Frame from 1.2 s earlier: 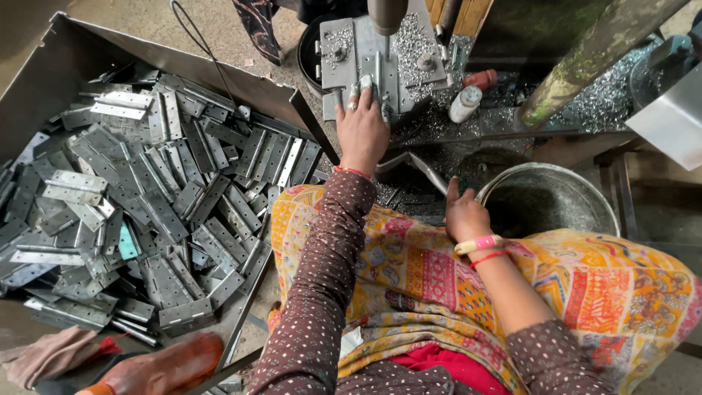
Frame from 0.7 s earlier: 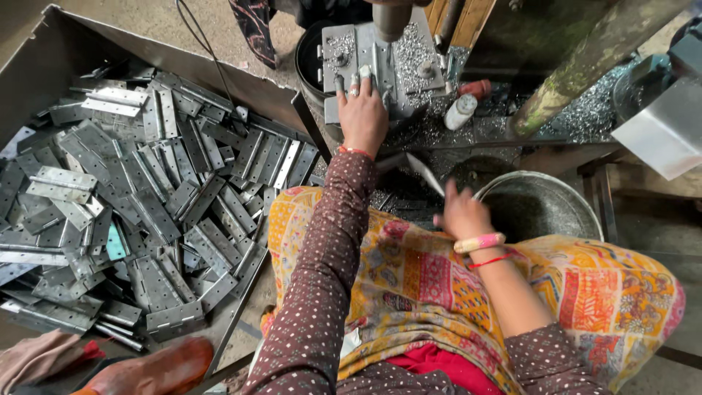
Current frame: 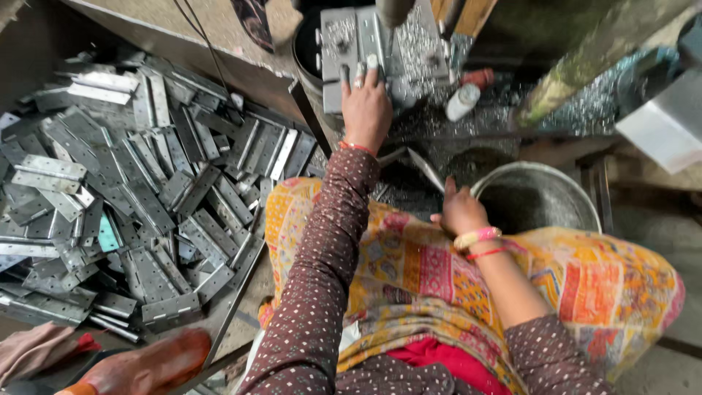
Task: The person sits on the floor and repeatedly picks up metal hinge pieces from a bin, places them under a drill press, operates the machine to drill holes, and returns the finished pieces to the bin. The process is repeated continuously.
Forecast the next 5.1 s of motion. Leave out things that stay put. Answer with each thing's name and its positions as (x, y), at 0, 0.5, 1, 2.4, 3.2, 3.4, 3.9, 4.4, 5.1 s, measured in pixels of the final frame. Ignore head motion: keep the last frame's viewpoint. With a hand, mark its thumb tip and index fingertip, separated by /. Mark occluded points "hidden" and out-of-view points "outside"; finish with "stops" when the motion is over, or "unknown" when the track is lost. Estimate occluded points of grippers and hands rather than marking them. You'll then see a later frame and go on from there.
steel hinge with holes: (373, 46) (379, 40) (378, 55) (378, 55) (375, 35) (374, 33) (370, 20) hidden hidden
steel hinge with holes: (250, 146) (250, 146) (245, 149) (389, 107) (383, 90) (381, 90) (378, 69) (381, 59) (373, 46)
left hand: (380, 99)/(380, 97) (380, 81)/(379, 81) (252, 147)/(243, 132) (389, 146)/(375, 122) (382, 123)/(379, 108) (381, 124)/(378, 109) (380, 98)/(377, 86) (386, 99)/(384, 100) (375, 79)/(374, 83)
right hand: (432, 227)/(452, 184) (437, 227)/(458, 184) (442, 201)/(456, 172) (442, 201)/(454, 180) (439, 222)/(458, 191) (437, 221)/(458, 190) (438, 214)/(457, 186) (437, 212)/(458, 186) (428, 229)/(451, 186)

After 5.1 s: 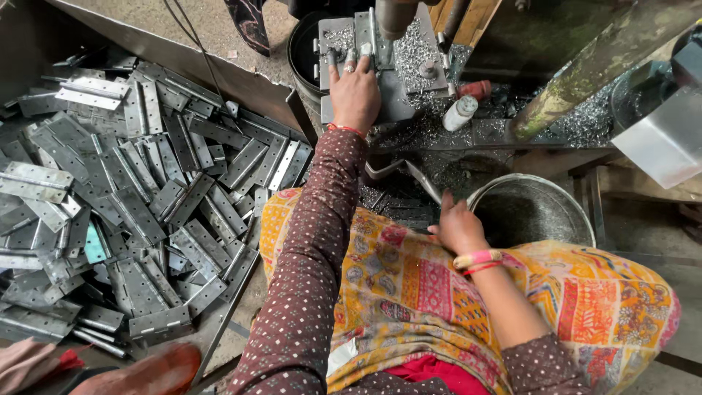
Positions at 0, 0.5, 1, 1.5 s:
steel hinge with holes: (373, 39) (392, 115) (388, 98) (382, 96)
bent metal drill press lever: (418, 176) (428, 169) stops
left hand: (374, 74)/(373, 79) (394, 147)/(392, 132) (375, 102)/(374, 82) (388, 126)/(379, 113)
right hand: (427, 227)/(450, 183) (437, 194)/(457, 158) (439, 192)/(458, 158) (437, 195)/(451, 165)

